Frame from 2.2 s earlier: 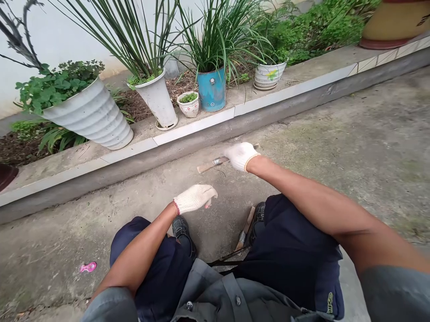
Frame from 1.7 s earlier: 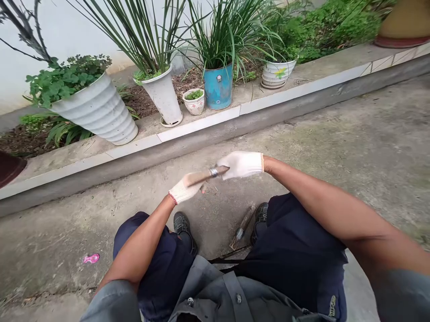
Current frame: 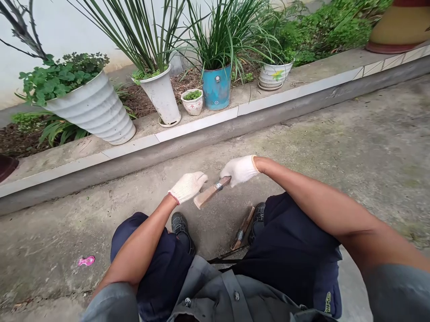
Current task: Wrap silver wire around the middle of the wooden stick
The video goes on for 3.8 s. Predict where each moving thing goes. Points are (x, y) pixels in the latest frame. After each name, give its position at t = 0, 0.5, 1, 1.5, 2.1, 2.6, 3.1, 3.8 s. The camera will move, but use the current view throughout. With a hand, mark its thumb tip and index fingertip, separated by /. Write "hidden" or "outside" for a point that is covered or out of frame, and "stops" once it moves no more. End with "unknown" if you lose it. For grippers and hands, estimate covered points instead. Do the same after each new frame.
wooden stick with silver wire band: (218, 187) (218, 157) (212, 177) (220, 163) (210, 164) (215, 166) (220, 168) (205, 170)
thin silver wire: (212, 182) (216, 172) (216, 174) (216, 176) (209, 179) (215, 200) (215, 187) (208, 187)
left hand: (207, 180)/(205, 187) (218, 190)/(219, 199) (208, 180)/(205, 190) (215, 186)/(215, 195) (218, 195)/(219, 203) (202, 193)/(206, 200) (213, 202)/(217, 209) (217, 203)/(220, 210)
right hand: (233, 186)/(232, 185) (232, 161)/(229, 159) (224, 181)/(225, 180) (231, 163)/(230, 161) (218, 173)/(224, 169) unknown

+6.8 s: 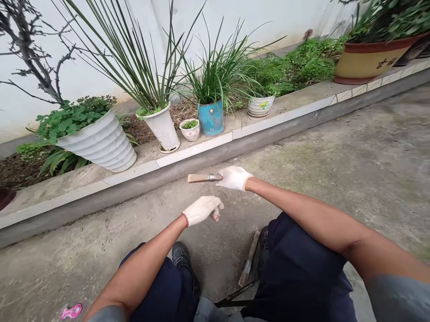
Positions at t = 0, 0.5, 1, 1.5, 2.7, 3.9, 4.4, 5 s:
wooden stick with silver wire band: (212, 178) (223, 210) (214, 184) (220, 205) (216, 198) (210, 178) (222, 206) (216, 187)
thin silver wire: (212, 189) (218, 207) (215, 196) hidden hidden (213, 194) (214, 204) (217, 201)
left hand: (221, 201)/(223, 210) (217, 207)/(211, 216) (223, 208)/(225, 216) (215, 202)/(210, 213) (215, 199)/(216, 208) (222, 210)/(224, 220) (208, 203)/(208, 213) (220, 215)/(224, 224)
right hand: (217, 184)/(222, 182) (233, 201)/(231, 203) (224, 186)/(224, 185) (235, 198)/(231, 201) (225, 204)/(227, 203) (218, 185)/(220, 184) (236, 200)/(233, 202) (231, 185)/(229, 186)

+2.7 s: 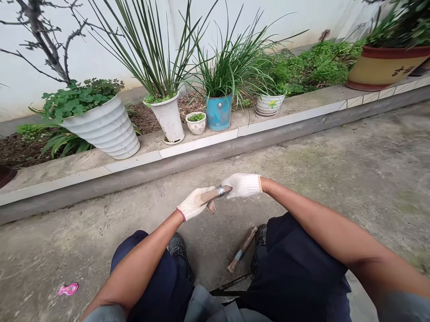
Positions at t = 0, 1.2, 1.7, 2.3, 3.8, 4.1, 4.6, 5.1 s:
wooden stick with silver wire band: (219, 191) (214, 171) (223, 200) (219, 181) (218, 188) (215, 174) (219, 201) (216, 174)
thin silver wire: hidden (216, 186) (217, 196) (219, 194) hidden (215, 188) stops
left hand: (219, 191)/(219, 201) (224, 203)/(225, 213) (211, 195)/(210, 205) (222, 208)/(224, 217) (214, 193)/(214, 202) (221, 204)/(223, 214) (212, 197)/(209, 205) (220, 207)/(222, 217)
right hand: (228, 197)/(229, 197) (221, 178)/(224, 178) (238, 195)/(235, 196) (234, 179)/(232, 180) (225, 194)/(226, 192) (227, 177)/(227, 177) (234, 197)/(232, 199) (229, 177)/(228, 177)

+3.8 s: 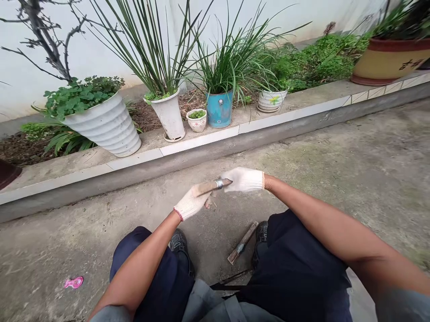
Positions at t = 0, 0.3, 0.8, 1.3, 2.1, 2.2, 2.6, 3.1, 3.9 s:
wooden stick with silver wire band: (218, 184) (215, 171) (220, 197) (216, 171) (215, 166) (217, 169) (220, 198) (214, 167) (214, 171)
thin silver wire: hidden (216, 184) (216, 185) (217, 186) (213, 181) (214, 184) (213, 195) (213, 183) (213, 184)
left hand: (214, 189)/(214, 198) (222, 200)/(223, 210) (213, 193)/(209, 202) (221, 203)/(223, 213) (218, 197)/(216, 209) (219, 201)/(216, 212) (206, 191)/(205, 200) (218, 198)/(215, 211) (216, 193)/(216, 207)
right hand: (225, 190)/(226, 189) (228, 174)/(227, 174) (234, 194)/(232, 195) (229, 174)/(228, 174) (222, 175)/(224, 173) (228, 174)/(228, 172) (237, 193)/(233, 195) (225, 173)/(226, 173) (221, 184)/(225, 180)

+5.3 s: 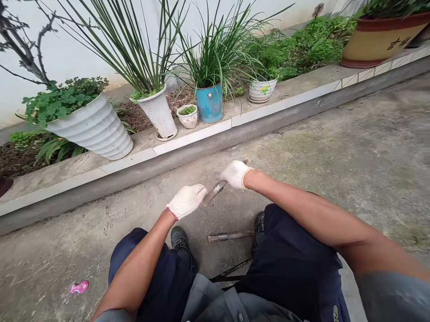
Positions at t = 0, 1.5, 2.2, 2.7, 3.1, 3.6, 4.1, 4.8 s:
wooden stick with silver wire band: (220, 186) (206, 160) (211, 189) (211, 198) (211, 205) (222, 198) (210, 203) (212, 192)
thin silver wire: (211, 189) (203, 176) (209, 190) (214, 200) hidden hidden hidden (215, 204)
left hand: (205, 191)/(204, 199) (207, 189)/(207, 203) (205, 192)/(205, 199) (207, 209)/(209, 214) (207, 207)/(207, 213) (210, 211)/(211, 219) (210, 206)/(210, 216) (218, 217)/(219, 226)
right hand: (234, 182)/(230, 183) (215, 172)/(216, 170) (225, 196)/(225, 193) unknown

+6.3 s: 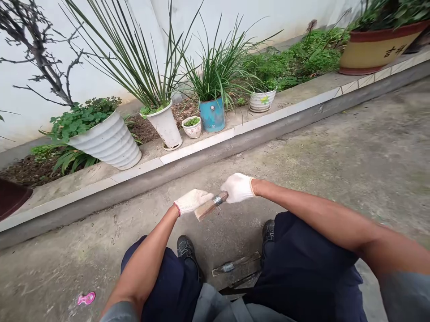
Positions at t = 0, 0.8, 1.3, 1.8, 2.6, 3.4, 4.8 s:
wooden stick with silver wire band: (216, 201) (217, 176) (216, 194) (220, 179) (213, 183) (224, 205) (216, 170)
thin silver wire: (214, 200) (215, 189) (216, 191) (217, 193) (210, 191) (217, 202) (214, 186)
left hand: (214, 198)/(209, 206) (218, 203)/(222, 206) (208, 199)/(208, 205) (217, 206)/(220, 213) (211, 197)/(212, 205) (212, 200)/(211, 209) (216, 202)/(217, 208)
right hand: (226, 200)/(230, 197) (228, 175)/(228, 174) (230, 196)/(228, 196) (235, 179)/(232, 178) (227, 191)/(228, 189) (241, 203)/(239, 203) (230, 177)/(229, 175)

